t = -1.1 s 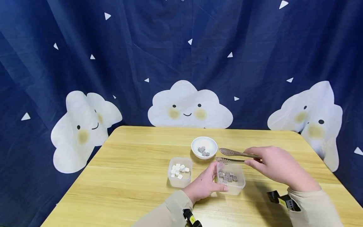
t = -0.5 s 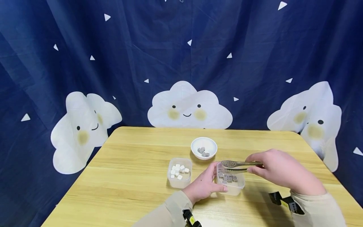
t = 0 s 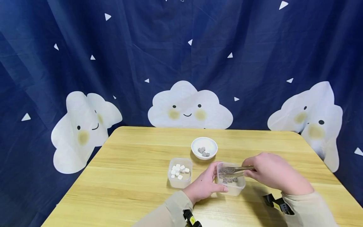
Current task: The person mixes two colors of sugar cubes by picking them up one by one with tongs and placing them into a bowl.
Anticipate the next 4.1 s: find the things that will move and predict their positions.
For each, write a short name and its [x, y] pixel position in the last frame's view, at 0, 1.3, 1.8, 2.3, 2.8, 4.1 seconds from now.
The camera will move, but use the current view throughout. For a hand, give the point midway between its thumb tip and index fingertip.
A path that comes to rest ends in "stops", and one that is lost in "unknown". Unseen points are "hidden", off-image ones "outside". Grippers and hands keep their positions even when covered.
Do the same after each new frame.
metal tongs: [238, 172] [237, 173] [238, 169] [237, 156] [226, 150] [238, 158]
brown sugar cube: hidden hidden [225, 172] [223, 157] [212, 149] [208, 152]
right hand: [243, 175] [243, 176] [245, 171] [247, 159] [234, 154] [244, 159]

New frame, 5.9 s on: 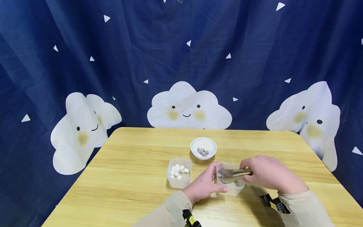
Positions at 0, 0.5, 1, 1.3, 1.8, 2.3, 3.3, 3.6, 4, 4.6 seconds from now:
metal tongs: [237, 174] [238, 176] [236, 174] [239, 176] [237, 174] [241, 166] [230, 152] [230, 152] [234, 154] [240, 166]
brown sugar cube: hidden hidden hidden hidden [225, 177] [226, 169] [213, 150] [206, 153] hidden hidden
right hand: [242, 178] [244, 181] [244, 176] [245, 181] [245, 178] [248, 169] [235, 156] [236, 156] [240, 156] [247, 167]

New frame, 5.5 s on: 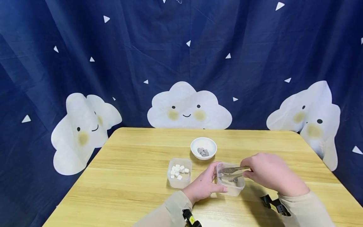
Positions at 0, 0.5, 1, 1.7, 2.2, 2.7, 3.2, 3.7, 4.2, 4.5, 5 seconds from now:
metal tongs: [237, 172] [234, 173] [237, 168] [231, 153] [228, 152] [230, 153] [236, 156] [240, 168] [236, 173] [236, 173] [237, 169]
brown sugar cube: hidden [222, 175] [224, 171] [215, 151] [214, 149] [207, 153] hidden hidden hidden hidden hidden
right hand: [244, 176] [240, 175] [243, 172] [239, 156] [235, 157] [236, 157] [241, 159] [246, 168] [242, 174] [242, 176] [244, 173]

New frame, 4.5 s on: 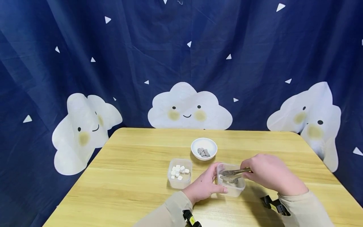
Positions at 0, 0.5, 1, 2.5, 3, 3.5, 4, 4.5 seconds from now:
metal tongs: [237, 174] [238, 170] [236, 160] [228, 151] [232, 154] [238, 159] [241, 171] [238, 178]
brown sugar cube: [225, 178] [225, 172] [219, 160] [214, 150] [207, 151] hidden hidden hidden
right hand: [242, 177] [244, 174] [244, 163] [234, 157] [238, 158] [244, 161] [246, 172] [242, 180]

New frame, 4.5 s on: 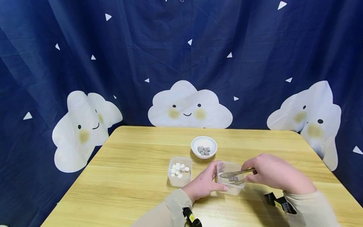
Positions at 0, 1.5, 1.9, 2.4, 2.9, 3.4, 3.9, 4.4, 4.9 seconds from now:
metal tongs: [238, 177] [238, 171] [240, 167] [236, 155] [230, 153] [229, 151] [231, 154] [240, 161] [241, 171]
brown sugar cube: hidden [226, 174] [224, 169] [219, 154] [214, 151] [214, 150] [209, 152] hidden hidden
right hand: [242, 178] [242, 173] [246, 168] [244, 157] [236, 156] [234, 155] [237, 157] [246, 162] [246, 172]

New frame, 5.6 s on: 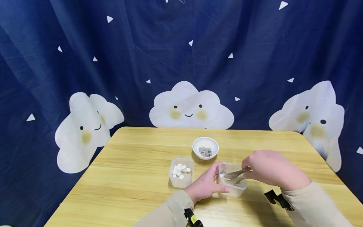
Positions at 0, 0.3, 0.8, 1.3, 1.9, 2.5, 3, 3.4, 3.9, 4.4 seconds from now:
metal tongs: [239, 175] [238, 172] [238, 175] [239, 175] [236, 173] [234, 174] [240, 169] [240, 157] [229, 149] [228, 150]
brown sugar cube: hidden hidden hidden hidden hidden [226, 176] [227, 171] [223, 156] [215, 148] [213, 150]
right hand: [247, 177] [247, 174] [247, 175] [250, 173] [246, 174] [244, 175] [249, 173] [249, 160] [236, 153] [234, 155]

